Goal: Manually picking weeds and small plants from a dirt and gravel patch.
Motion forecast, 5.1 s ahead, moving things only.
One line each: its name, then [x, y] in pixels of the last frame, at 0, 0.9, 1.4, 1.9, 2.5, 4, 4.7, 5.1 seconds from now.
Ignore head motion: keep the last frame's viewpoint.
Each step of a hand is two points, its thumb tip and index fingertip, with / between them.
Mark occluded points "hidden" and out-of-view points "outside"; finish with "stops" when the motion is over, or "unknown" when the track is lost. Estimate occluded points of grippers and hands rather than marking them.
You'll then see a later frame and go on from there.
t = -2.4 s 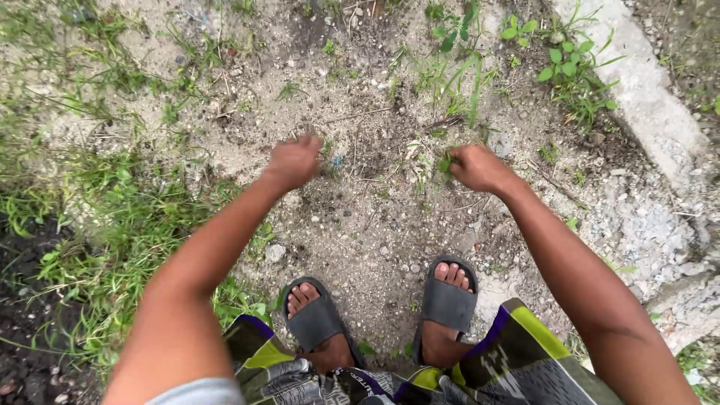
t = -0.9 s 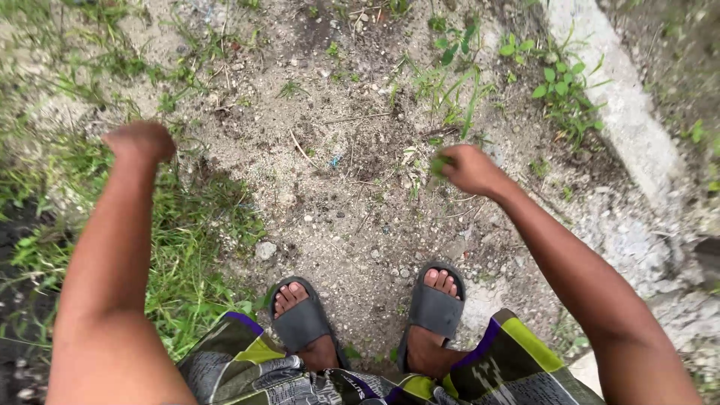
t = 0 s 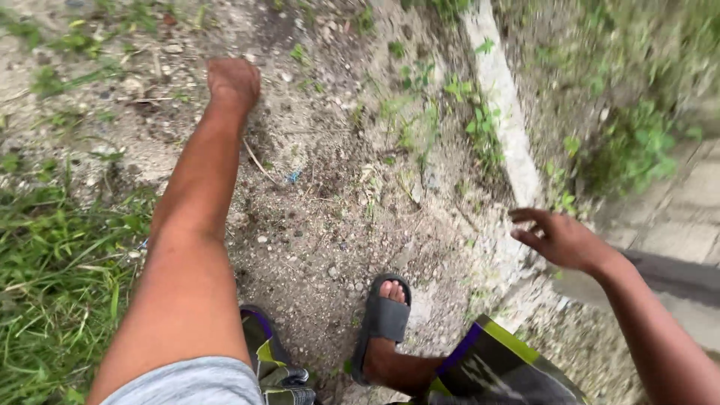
left hand: [246, 84]/[238, 84] [53, 179]/[29, 170] [230, 149]/[218, 148] [383, 104]/[360, 116] [352, 121]/[345, 124] [347, 110]/[342, 101] [296, 80]/[292, 61] [304, 81]/[284, 77]
right hand: [514, 233]/[511, 216] [389, 146]/[409, 143] [396, 155]/[399, 150] [429, 99]/[447, 81] [403, 101]/[410, 109] [390, 125]/[393, 129] [391, 153]/[400, 146] [404, 147]/[406, 152]

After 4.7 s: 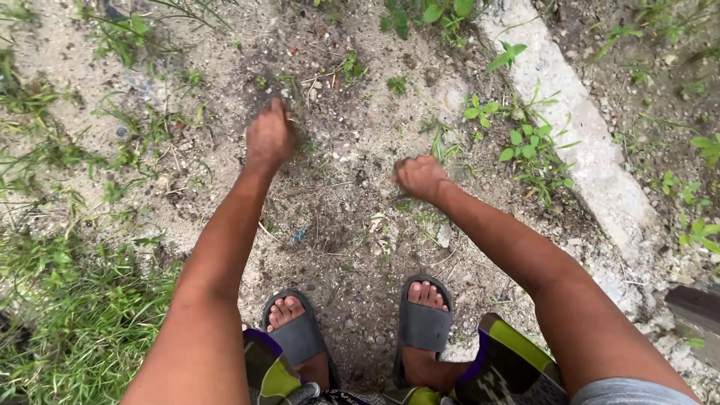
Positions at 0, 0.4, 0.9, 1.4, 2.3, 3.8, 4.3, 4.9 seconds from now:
bunch of small grassy weeds: [292, 137] [292, 137] [295, 141] [296, 151] [15, 105] [173, 126] [139, 117] [131, 148]
left hand: [285, 126]/[278, 109] [294, 125]/[277, 124] [298, 150]/[284, 142] [286, 159]/[297, 151] [8, 122]/outside [153, 132]/[151, 142] [121, 124]/[110, 127] [111, 152]/[98, 154]
right hand: [401, 180]/[412, 169] [418, 168]/[422, 173] [426, 171]/[432, 167] [414, 170]/[418, 170] [272, 155]/[271, 153] [409, 171]/[438, 172] [408, 171]/[432, 177] [408, 166]/[427, 177]

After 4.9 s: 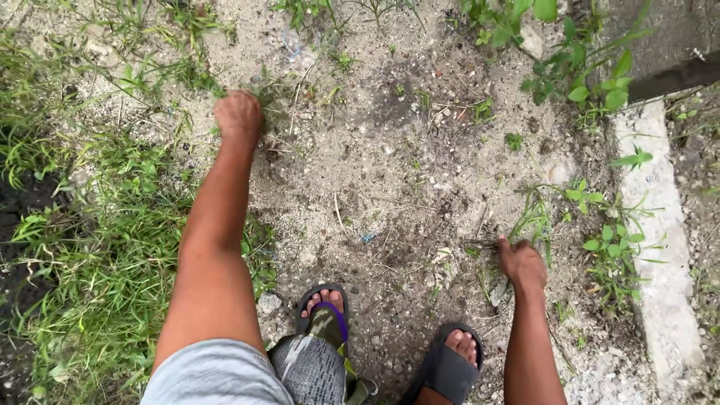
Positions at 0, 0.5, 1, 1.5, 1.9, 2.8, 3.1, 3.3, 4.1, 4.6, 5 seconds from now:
bunch of small grassy weeds: [266, 104] [291, 94] [282, 98] [237, 86] [271, 109] hidden hidden hidden hidden hidden hidden
small grass clump with roots: hidden hidden hidden hidden hidden hidden hidden [226, 147] [193, 195] [232, 185] [250, 157]
left hand: [249, 100]/[237, 95] [260, 103]/[258, 78] [261, 99]/[256, 95] [226, 92]/[212, 96] [275, 126]/[250, 114] [163, 179]/[131, 153] [235, 152]/[216, 144] [214, 147]/[223, 149] [183, 174]/[173, 187] [223, 183]/[215, 181] [253, 152]/[239, 157]
right hand: [505, 236]/[515, 253] [504, 234]/[513, 252] [503, 233]/[514, 248] [507, 232]/[516, 250] [508, 232]/[517, 249] [477, 240]/[493, 255] [483, 243]/[496, 252] [481, 242]/[492, 249] [488, 239]/[494, 247] [476, 235]/[492, 251] [476, 237]/[490, 255]

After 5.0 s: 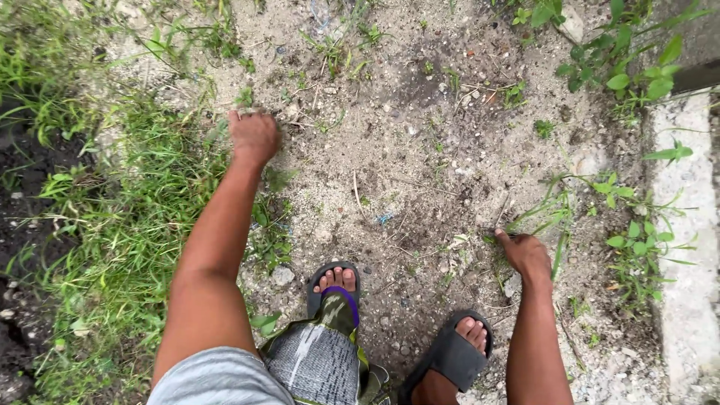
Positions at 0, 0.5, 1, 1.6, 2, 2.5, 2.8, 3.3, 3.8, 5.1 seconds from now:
handful of thin weeds: [330, 53] [330, 53] [330, 53] [355, 57] [413, 81] [400, 48] [427, 35] [438, 53] [434, 28] [442, 287]
left hand: [277, 124]/[262, 128] [264, 147]/[238, 133] [215, 136]/[196, 138] [345, 57]/[339, 49] [392, 88]/[402, 79] [375, 60]/[369, 53] [399, 26]/[404, 21] [412, 40]/[403, 45] [410, 33]/[406, 34] [409, 250]/[413, 248]
right hand: [497, 231]/[510, 250] [505, 230]/[512, 252] [510, 231]/[513, 253] [510, 243]/[517, 258] [518, 246]/[524, 260] [528, 249]/[533, 265] [536, 250]/[537, 267] [536, 250]/[536, 266] [539, 252]/[538, 269] [625, 270]/[672, 242]

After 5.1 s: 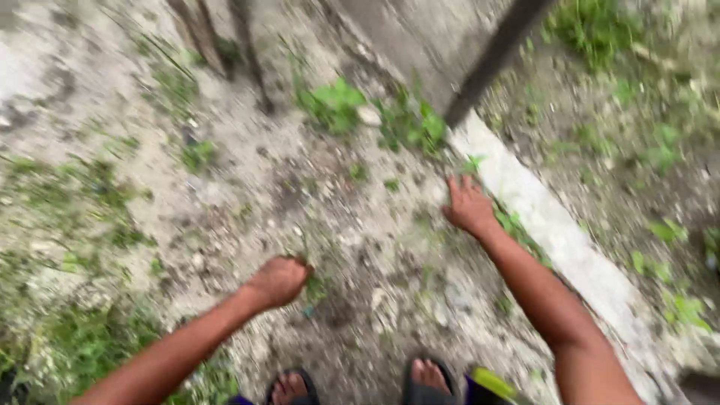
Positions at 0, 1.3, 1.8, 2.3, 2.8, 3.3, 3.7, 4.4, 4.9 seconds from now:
round-leaved weed clump: [513, 227] [495, 232] [478, 232] [469, 194] [472, 195] [487, 238] [493, 249] [501, 261] [484, 251]
long grass blades: [407, 213] [407, 213] [407, 213] [407, 213] [407, 213] [407, 213] [407, 213] [422, 220] [429, 233]
left hand: [297, 280]/[302, 278] [253, 289]/[247, 272] [269, 294]/[264, 283] [271, 297]/[265, 287] [280, 291]/[275, 283] [282, 290]/[280, 289] [409, 243]/[407, 228] [425, 208]/[423, 222] [458, 227]/[441, 215]
right hand: [442, 207]/[451, 176] [517, 202]/[521, 200] [492, 208]/[502, 226] [490, 181]/[493, 182] [492, 194]/[492, 190] [496, 228]/[516, 232] [513, 237]/[516, 249] [531, 250]/[533, 257] [502, 246]/[498, 234]

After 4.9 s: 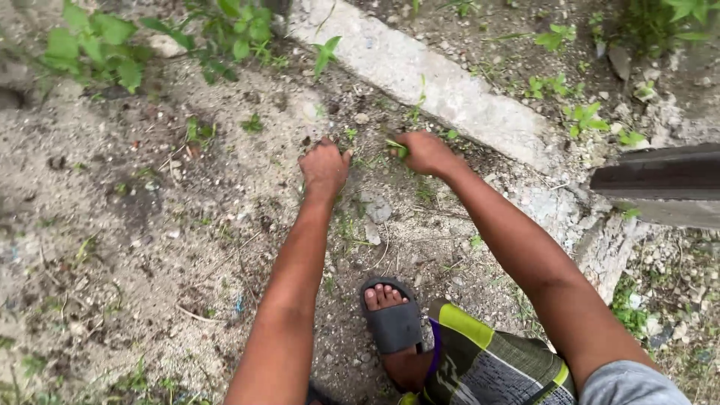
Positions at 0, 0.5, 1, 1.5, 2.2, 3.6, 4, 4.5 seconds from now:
round-leaved weed clump: [398, 149] [405, 118] [411, 114] [434, 139] [441, 161] hidden hidden hidden
long grass blades: [324, 171] [339, 181] [353, 191] [326, 208] [349, 210] [228, 255] hidden hidden
left hand: [348, 152]/[325, 148] [325, 162]/[326, 165] [339, 185]/[341, 187] [357, 202]/[356, 194] [350, 213]/[349, 213] [214, 235]/[208, 225] [68, 377]/outside [306, 230]/[307, 216]
right hand: [396, 152]/[389, 139] [420, 106]/[426, 110] [432, 109]/[436, 116] [445, 132]/[458, 140] [436, 175]/[460, 166] [307, 233]/[303, 219] [337, 237]/[321, 220] [330, 233]/[327, 227]

